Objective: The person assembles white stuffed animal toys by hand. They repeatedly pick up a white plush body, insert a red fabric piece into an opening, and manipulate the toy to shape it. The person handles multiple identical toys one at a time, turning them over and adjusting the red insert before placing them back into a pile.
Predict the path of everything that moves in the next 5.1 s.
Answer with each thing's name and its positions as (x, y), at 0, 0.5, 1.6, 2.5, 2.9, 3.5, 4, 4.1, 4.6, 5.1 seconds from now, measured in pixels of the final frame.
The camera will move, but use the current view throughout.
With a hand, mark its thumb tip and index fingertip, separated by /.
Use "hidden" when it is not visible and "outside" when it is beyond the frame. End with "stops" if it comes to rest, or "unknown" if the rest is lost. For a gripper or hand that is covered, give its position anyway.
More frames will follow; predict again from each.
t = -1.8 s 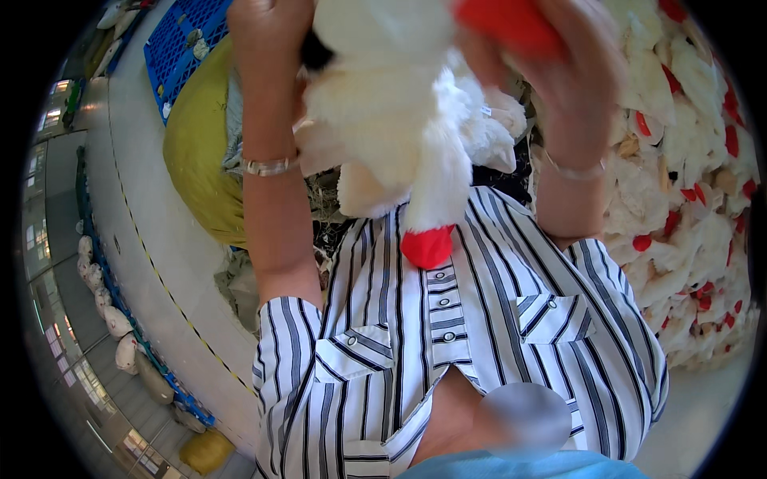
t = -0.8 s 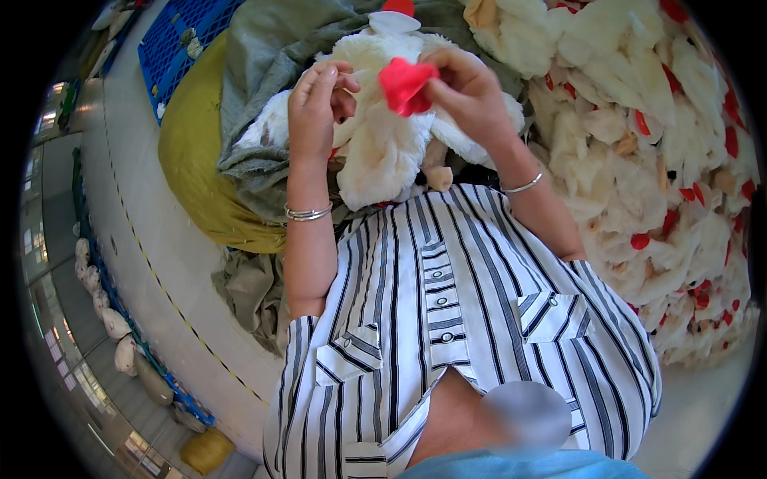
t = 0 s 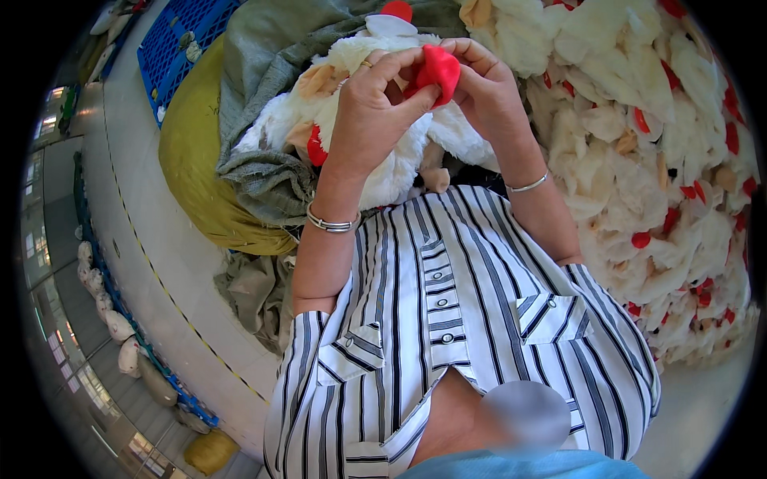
white plush toy skin with red trim: (395, 132) (392, 123) (391, 126) (400, 128) (406, 134) (399, 128) (387, 115) (390, 108) (383, 99) (379, 122)
left hand: (434, 90)/(427, 61) (390, 75)/(370, 87) (391, 60)/(395, 56) (401, 60)/(405, 53) (416, 70)/(419, 60) (403, 65)/(405, 52) (347, 52)/(350, 27) (357, 90)/(355, 60) (293, 90)/(290, 87) (265, 74)/(268, 49)
right hand: (448, 63)/(437, 52) (463, 52)/(444, 40) (473, 14)/(468, 8) (421, 73)/(431, 63) (430, 60)/(436, 55) (439, 55)/(425, 56) (481, 25)/(474, 22) (514, 11)/(506, 5) (529, 17)/(520, 17) (396, 83)/(402, 74)

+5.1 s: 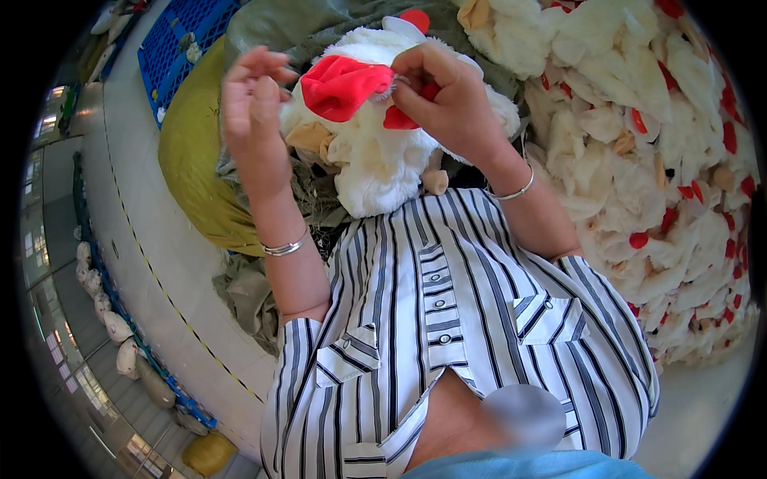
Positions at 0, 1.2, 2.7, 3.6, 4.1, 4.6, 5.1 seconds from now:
white plush toy skin with red trim: (378, 126) (395, 128) (377, 99) (380, 105) (372, 129) (670, 146) (670, 146)
white plush toy skin with red trim: (474, 130) (474, 130) (474, 130) (474, 130) (474, 130) (474, 130) (377, 109)
left hand: (264, 78)/(267, 53) (349, 86)/(358, 70) (362, 143)/(363, 141) (304, 132)/(326, 129) (467, 224)/(455, 220) (341, 125)/(348, 130) (356, 137)/(377, 136)
right hand: (395, 86)/(401, 77) (409, 86)/(415, 74) (423, 124)/(424, 129) (469, 99)/(471, 110) (400, 144)/(410, 139) (534, 54)/(530, 39) (411, 131)/(409, 125)

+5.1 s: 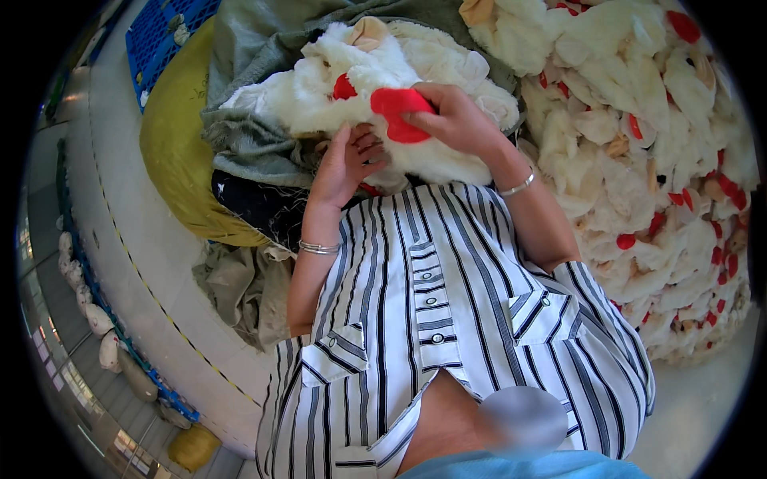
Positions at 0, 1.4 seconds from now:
white plush toy skin with red trim: (383, 96) (385, 120)
left hand: (348, 124)/(371, 123) (357, 144)/(358, 118)
right hand: (410, 121)/(408, 115) (402, 92)/(397, 62)

